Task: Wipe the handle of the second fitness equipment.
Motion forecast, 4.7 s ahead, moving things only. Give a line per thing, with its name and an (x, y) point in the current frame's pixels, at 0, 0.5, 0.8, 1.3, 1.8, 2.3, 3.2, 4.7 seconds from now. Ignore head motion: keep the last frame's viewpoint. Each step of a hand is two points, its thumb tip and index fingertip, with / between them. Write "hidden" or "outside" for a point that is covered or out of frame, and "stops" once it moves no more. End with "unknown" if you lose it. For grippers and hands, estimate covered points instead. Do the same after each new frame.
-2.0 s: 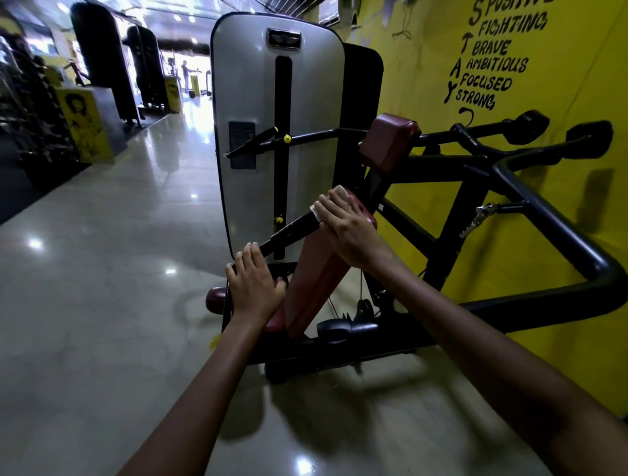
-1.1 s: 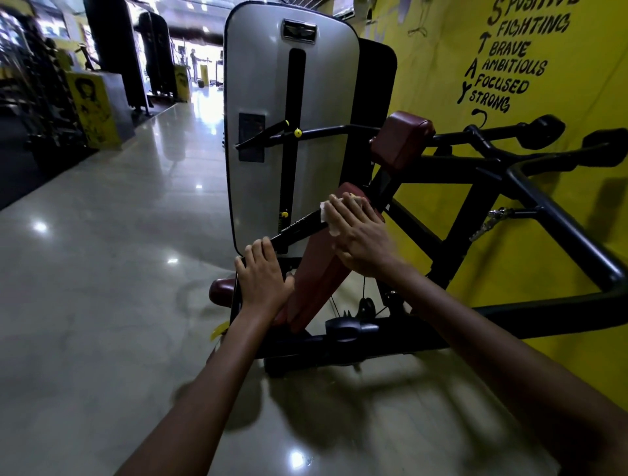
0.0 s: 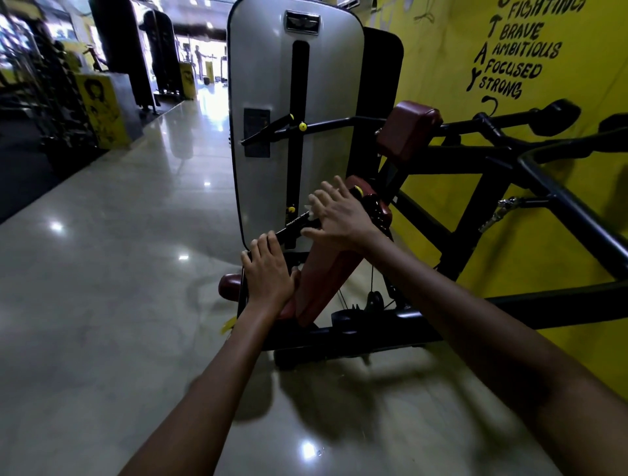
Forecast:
white cleaning wipe: (313, 210) (302, 224) (310, 214) (294, 222) (295, 220) (295, 218) (347, 182) (315, 233)
left hand: (296, 271)/(268, 240) (295, 263)/(268, 233) (296, 266)/(268, 234) (295, 283)/(269, 247) (294, 282)/(269, 245) (292, 273)/(266, 243) (294, 278)/(269, 246) (291, 282)/(255, 241)
right hand: (301, 230)/(311, 191) (294, 251)/(299, 205) (300, 227)/(306, 197) (296, 219)/(302, 220) (295, 224)/(287, 217) (314, 223)/(296, 202) (359, 186)/(347, 191) (328, 242)/(323, 226)

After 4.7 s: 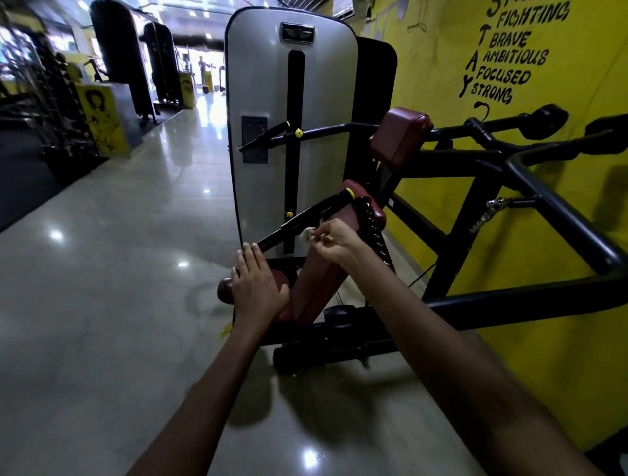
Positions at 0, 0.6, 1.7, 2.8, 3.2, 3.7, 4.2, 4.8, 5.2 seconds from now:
white cleaning wipe: (308, 234) (296, 241) (321, 204) (304, 215) (304, 211) (308, 208) (310, 209) (301, 219) (289, 221)
right hand: (320, 242)/(316, 226) (311, 248)/(309, 231) (275, 212)/(320, 206) (294, 222)/(302, 196) (299, 218)/(307, 192) (303, 226)/(319, 193) (304, 229)/(318, 197) (305, 239)/(306, 204) (294, 219)/(291, 216)

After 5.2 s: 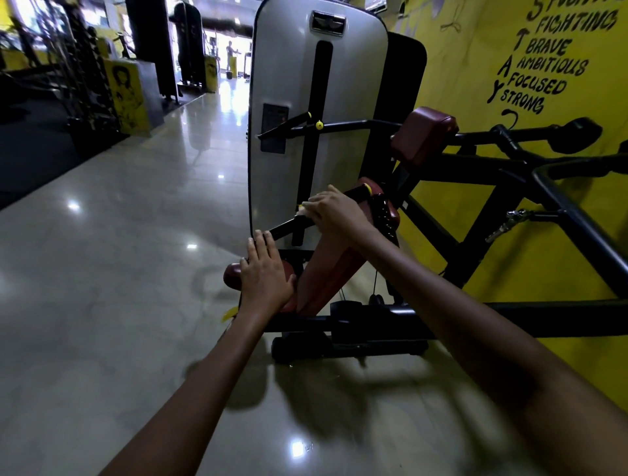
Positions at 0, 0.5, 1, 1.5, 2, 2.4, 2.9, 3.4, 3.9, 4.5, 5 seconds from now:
white cleaning wipe: (303, 211) (295, 214) (287, 225) (289, 218) (356, 193) (343, 188) (354, 187) (348, 216) (323, 230) (317, 228) (344, 192)
right hand: (309, 210)/(305, 207) (305, 213)/(296, 213) (294, 221)/(282, 220) (305, 218)/(284, 211) (367, 196)/(354, 187) (359, 194)/(349, 192) (360, 189)/(357, 190) (352, 222)/(356, 209) (325, 235)/(315, 223) (326, 235)/(317, 231) (317, 196)/(336, 201)

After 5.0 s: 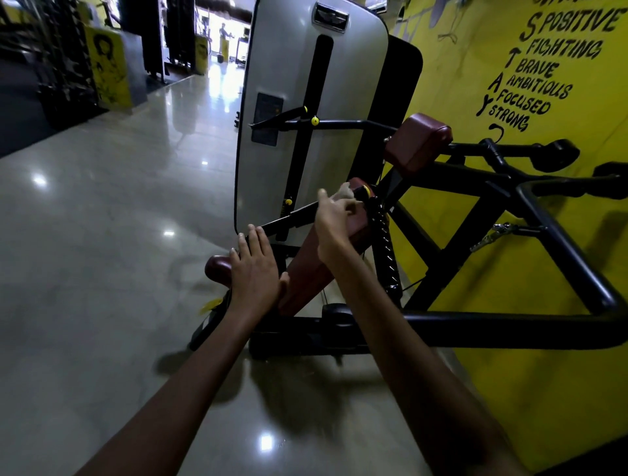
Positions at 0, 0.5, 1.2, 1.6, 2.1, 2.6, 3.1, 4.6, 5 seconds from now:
white cleaning wipe: (342, 192) (327, 201) (327, 195) (320, 204) (293, 215) (296, 216) (359, 185) (377, 265) (376, 270)
right hand: (315, 195)/(333, 201) (293, 187)/(338, 200) (317, 219)/(326, 186) (340, 211)/(324, 197) (314, 217)/(301, 206) (309, 215)/(294, 206) (370, 198)/(363, 184) (386, 280)/(369, 268) (389, 279)/(372, 270)

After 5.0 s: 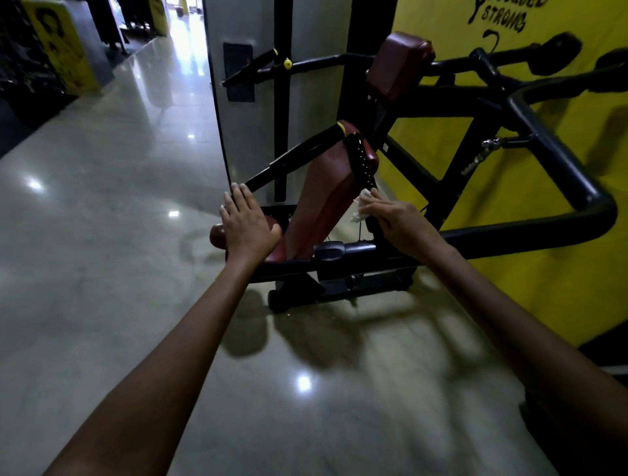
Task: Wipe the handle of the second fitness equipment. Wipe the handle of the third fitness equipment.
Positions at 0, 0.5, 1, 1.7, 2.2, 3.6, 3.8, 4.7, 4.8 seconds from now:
white cleaning wipe: (361, 206) (367, 218) (421, 375) hidden hidden hidden hidden hidden hidden
left hand: (277, 221)/(239, 182) (287, 236)/(277, 208) (366, 386)/(382, 337) unknown
right hand: (375, 212)/(358, 207) (378, 230)/(369, 226) (452, 404)/(441, 375) unknown

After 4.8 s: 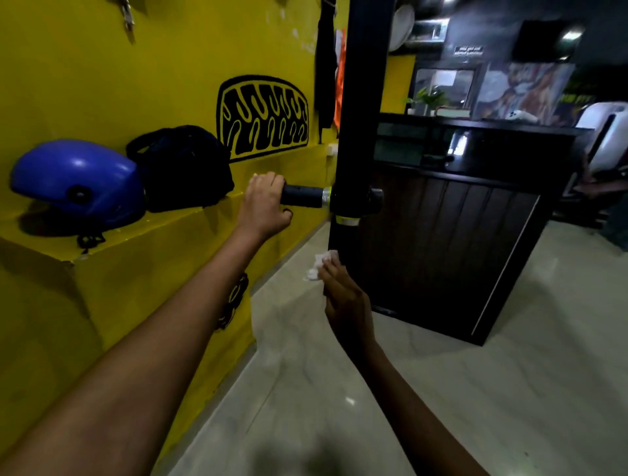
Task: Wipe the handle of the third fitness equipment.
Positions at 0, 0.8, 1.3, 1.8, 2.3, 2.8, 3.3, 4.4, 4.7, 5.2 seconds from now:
white cleaning wipe: (322, 264) (340, 228) (340, 233) (340, 247) (336, 254) (340, 225) (341, 223) (291, 214) (298, 213) (321, 219)
left hand: (287, 206)/(280, 187) (298, 220)/(282, 179) (295, 217)/(282, 181) (296, 216)/(283, 179) (294, 216)/(283, 177) (295, 215)/(284, 177) (296, 215)/(285, 177) (275, 225)/(286, 171) (276, 226)/(286, 171) (282, 228)/(288, 174)
right hand: (332, 285)/(322, 262) (341, 255)/(331, 240) (342, 264)/(331, 246) (342, 281)/(332, 255) (343, 273)/(334, 251) (349, 251)/(341, 228) (354, 249)/(343, 228) (292, 216)/(289, 204) (298, 220)/(299, 204) (324, 226)/(317, 215)

